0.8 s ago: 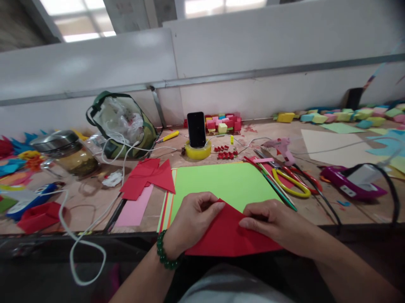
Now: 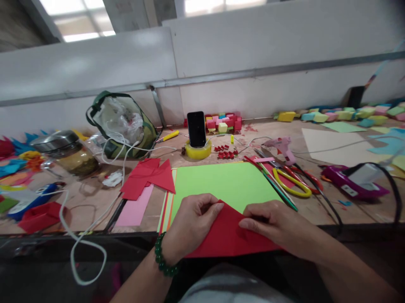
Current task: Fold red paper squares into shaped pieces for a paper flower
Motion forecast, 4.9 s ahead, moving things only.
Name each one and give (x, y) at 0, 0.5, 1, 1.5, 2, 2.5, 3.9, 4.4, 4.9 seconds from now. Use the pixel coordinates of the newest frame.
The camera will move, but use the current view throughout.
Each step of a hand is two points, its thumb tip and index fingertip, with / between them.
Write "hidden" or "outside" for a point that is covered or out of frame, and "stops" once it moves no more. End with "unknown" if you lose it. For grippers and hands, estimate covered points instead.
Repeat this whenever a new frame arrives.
red paper square: (230, 236) (230, 235) (226, 197) (222, 197) (217, 191) (223, 198) (218, 199) stops
left hand: (224, 206)/(224, 217) (222, 205)/(223, 217) (211, 184)/(216, 178) (210, 208)/(222, 214) (206, 213)/(216, 221) (209, 215)/(219, 217) (165, 223)/(184, 213) (168, 218)/(184, 204) (197, 226)/(207, 213)
right hand: (239, 220)/(249, 233) (238, 218)/(246, 228) (223, 185)/(225, 188) (225, 186)/(221, 175) (225, 216)/(229, 220) (250, 216)/(249, 225) (274, 214)/(254, 219) (277, 210)/(262, 213) (264, 214)/(245, 217)

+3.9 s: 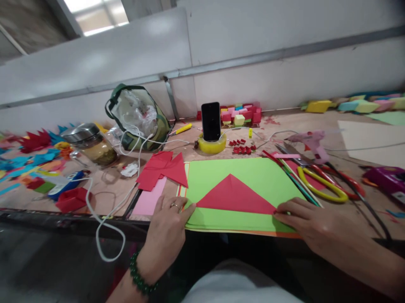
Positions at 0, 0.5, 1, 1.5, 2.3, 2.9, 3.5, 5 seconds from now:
red paper square: (233, 197) (234, 197) (233, 196) (234, 194) (244, 216) (239, 199) (242, 204) (243, 210)
left hand: (178, 217)/(197, 208) (181, 212)/(197, 200) (210, 223)/(221, 210) (224, 206)/(209, 180) (220, 239)/(230, 221) (216, 209)/(209, 220) (215, 207)/(209, 218) (217, 203)/(213, 217)
right hand: (299, 219)/(273, 221) (304, 215)/(283, 217) (287, 218)/(262, 219) (289, 210)/(274, 200) (276, 222)/(273, 223) (259, 195)/(263, 193) (251, 202)/(257, 195) (263, 195)/(263, 180)

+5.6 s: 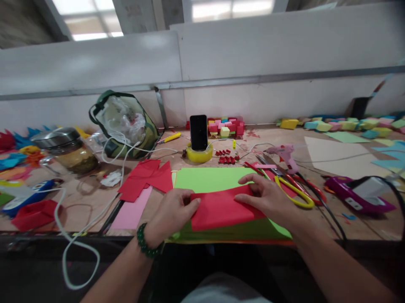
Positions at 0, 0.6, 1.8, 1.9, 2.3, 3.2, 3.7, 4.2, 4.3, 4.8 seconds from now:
red paper square: (223, 208) (224, 209) (223, 206) (223, 208) (225, 208) (219, 210) (221, 209) (220, 217) (219, 218) (222, 221)
left hand: (201, 199)/(190, 213) (206, 207)/(220, 211) (199, 215)/(220, 228) (197, 215)/(219, 227) (210, 227)/(230, 227) (178, 242)/(201, 233) (173, 241)/(190, 240) (199, 214)/(197, 189) (198, 215)/(202, 193) (194, 224)/(211, 214)
right hand: (234, 195)/(240, 187) (232, 199)/(229, 183) (234, 227)/(231, 238) (245, 226)/(239, 238) (257, 225)/(250, 236) (256, 227)/(246, 232) (270, 222)/(256, 228) (224, 214)/(215, 187) (224, 215)/(212, 192) (246, 219)/(233, 220)

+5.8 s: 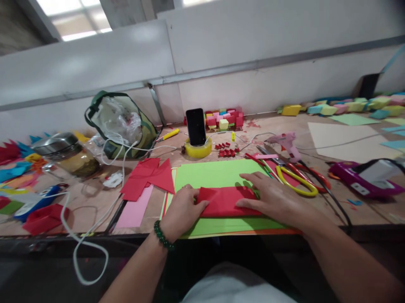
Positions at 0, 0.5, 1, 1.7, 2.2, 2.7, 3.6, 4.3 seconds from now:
red paper square: (226, 202) (227, 206) (228, 207) (229, 211) (225, 215) (232, 212) (230, 206) (228, 202)
left hand: (206, 200)/(198, 207) (205, 201)/(198, 208) (209, 196)/(204, 204) (204, 207)/(201, 215) (202, 208)/(200, 216) (201, 208)/(198, 222) (202, 198)/(192, 211) (205, 199)/(225, 203)
right hand: (238, 199)/(240, 177) (238, 202)/(242, 192) (246, 202)/(255, 204) (253, 195)/(256, 191) (253, 198)/(256, 194) (254, 197)/(258, 190) (250, 186)/(255, 190) (241, 190)/(232, 192)

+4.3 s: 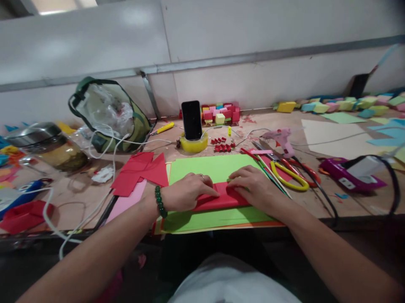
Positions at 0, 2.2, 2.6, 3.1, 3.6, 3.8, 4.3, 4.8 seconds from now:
left hand: (200, 193)/(220, 198) (167, 225)/(198, 216) (162, 228)/(195, 217) (204, 209)/(191, 174) (203, 211)/(202, 187) (205, 208)/(193, 173) (201, 219)/(212, 215) (195, 212)/(206, 206)
right hand: (236, 185)/(227, 187) (253, 211)/(242, 217) (271, 210)/(255, 214) (242, 200)/(238, 191) (224, 201)/(222, 178) (228, 186)/(223, 184) (241, 208)/(232, 215) (252, 211)/(238, 202)

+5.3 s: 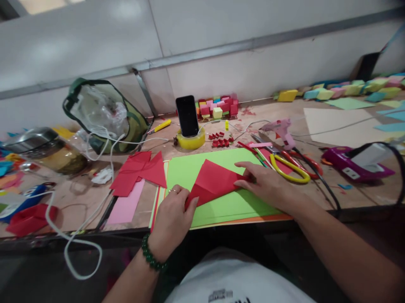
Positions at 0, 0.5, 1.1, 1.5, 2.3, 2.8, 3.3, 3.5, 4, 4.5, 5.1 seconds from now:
red paper square: (212, 182) (214, 180) (212, 182) (212, 184) (221, 195) (220, 194) (216, 184) (216, 182) (216, 183) (217, 191) (225, 205)
left hand: (194, 197)/(192, 201) (204, 208)/(216, 195) (179, 213)/(192, 207) (199, 198)/(188, 171) (213, 226)/(220, 208) (193, 208)/(205, 195) (197, 197)/(209, 178) (206, 208)/(221, 196) (191, 197)/(192, 180) (211, 220)/(225, 203) (191, 220)/(203, 209)
right hand: (238, 180)/(235, 166) (227, 199)/(218, 198) (264, 183)/(248, 184) (258, 181)/(247, 182) (247, 200)/(234, 198) (250, 196)/(239, 191) (239, 189)/(229, 189) (231, 200)/(223, 199) (260, 193)/(242, 195) (254, 194)/(241, 184) (252, 202)/(235, 198)

